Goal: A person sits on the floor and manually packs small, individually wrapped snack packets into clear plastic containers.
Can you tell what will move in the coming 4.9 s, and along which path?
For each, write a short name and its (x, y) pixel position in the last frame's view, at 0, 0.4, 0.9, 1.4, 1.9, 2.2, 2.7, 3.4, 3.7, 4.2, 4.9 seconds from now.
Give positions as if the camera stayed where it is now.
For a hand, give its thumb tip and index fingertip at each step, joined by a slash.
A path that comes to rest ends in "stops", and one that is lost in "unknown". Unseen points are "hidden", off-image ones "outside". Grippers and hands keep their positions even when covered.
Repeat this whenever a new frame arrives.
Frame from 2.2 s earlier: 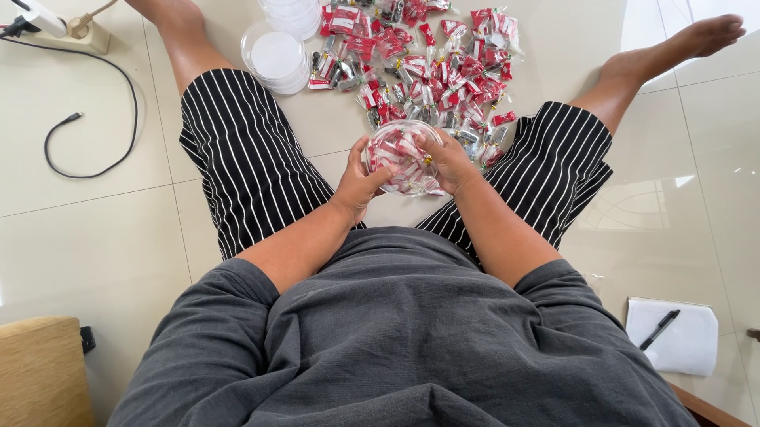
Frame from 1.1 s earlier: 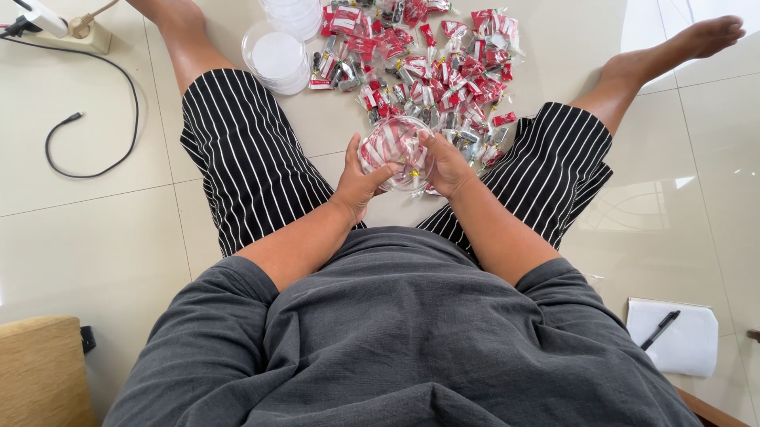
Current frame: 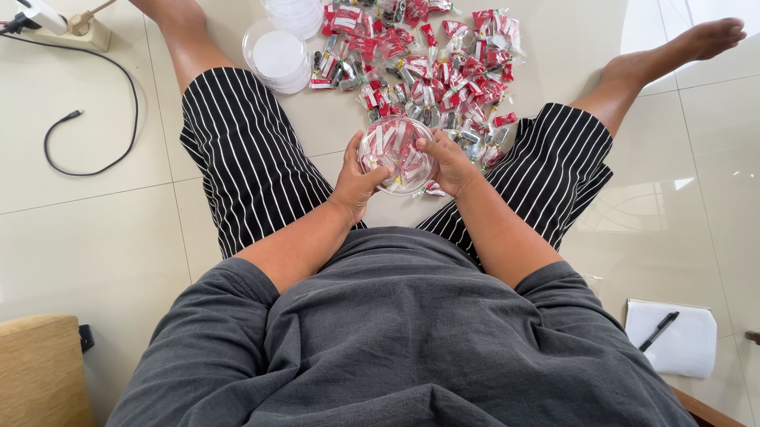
left hand: (391, 173)/(360, 133) (398, 172)/(369, 135) (395, 177)/(371, 138) (402, 172)/(366, 137) (393, 175)/(368, 140) (396, 167)/(356, 140) (393, 174)/(367, 139) stops
right hand: (416, 138)/(418, 133) (422, 133)/(420, 134) (423, 133)/(422, 132) (429, 129)/(426, 136) (416, 137)/(418, 137) (424, 129)/(425, 131) (412, 142)/(415, 135) stops

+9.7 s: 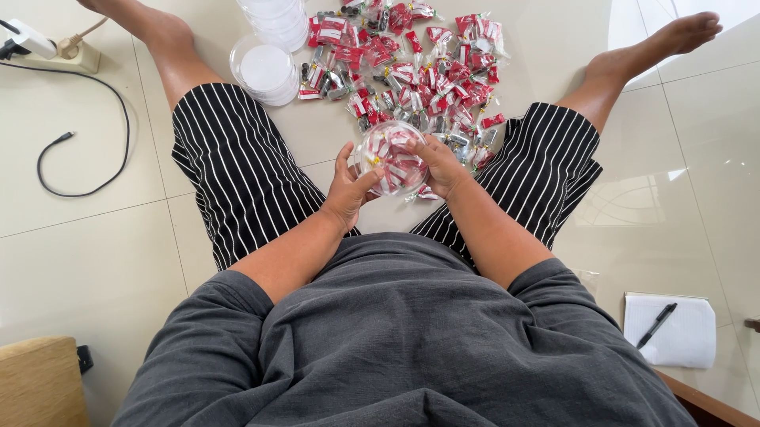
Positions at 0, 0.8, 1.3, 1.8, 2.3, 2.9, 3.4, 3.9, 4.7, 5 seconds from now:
left hand: (383, 174)/(350, 145) (383, 172)/(353, 147) (384, 181)/(364, 153) (380, 177)/(360, 151) stops

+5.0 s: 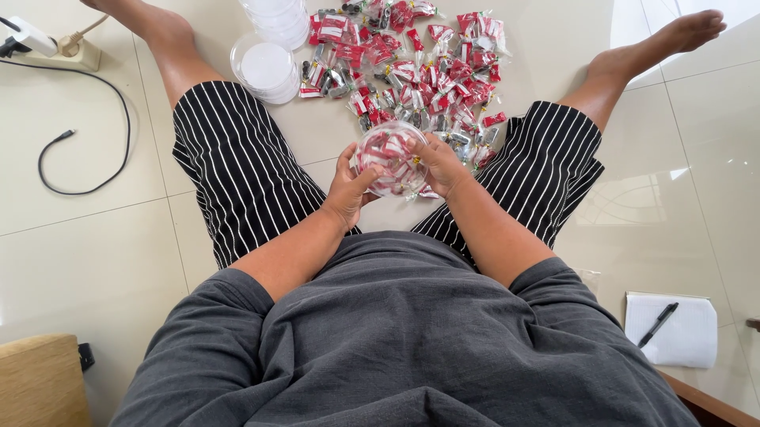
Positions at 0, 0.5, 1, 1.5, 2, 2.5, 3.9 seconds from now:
left hand: (381, 171)/(357, 145) (382, 175)/(358, 145) (381, 173)/(347, 143) (379, 169)/(344, 147) (380, 175)/(357, 148) (379, 172)/(349, 146) (361, 155)/(367, 148)

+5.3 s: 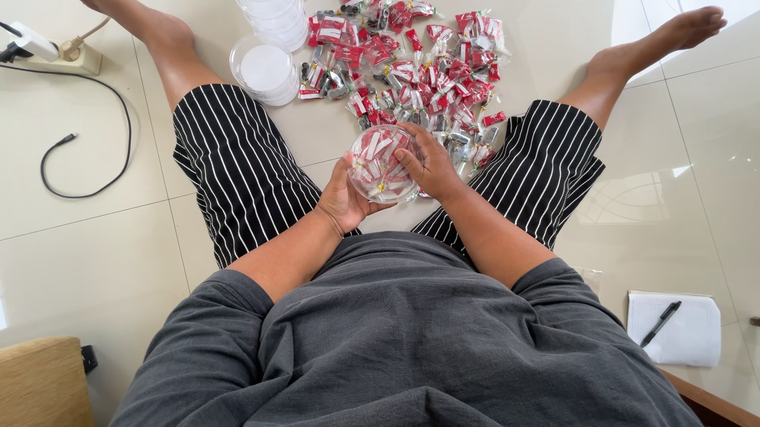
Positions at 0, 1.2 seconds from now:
right hand: (398, 152)/(399, 126) (368, 206)/(376, 129)

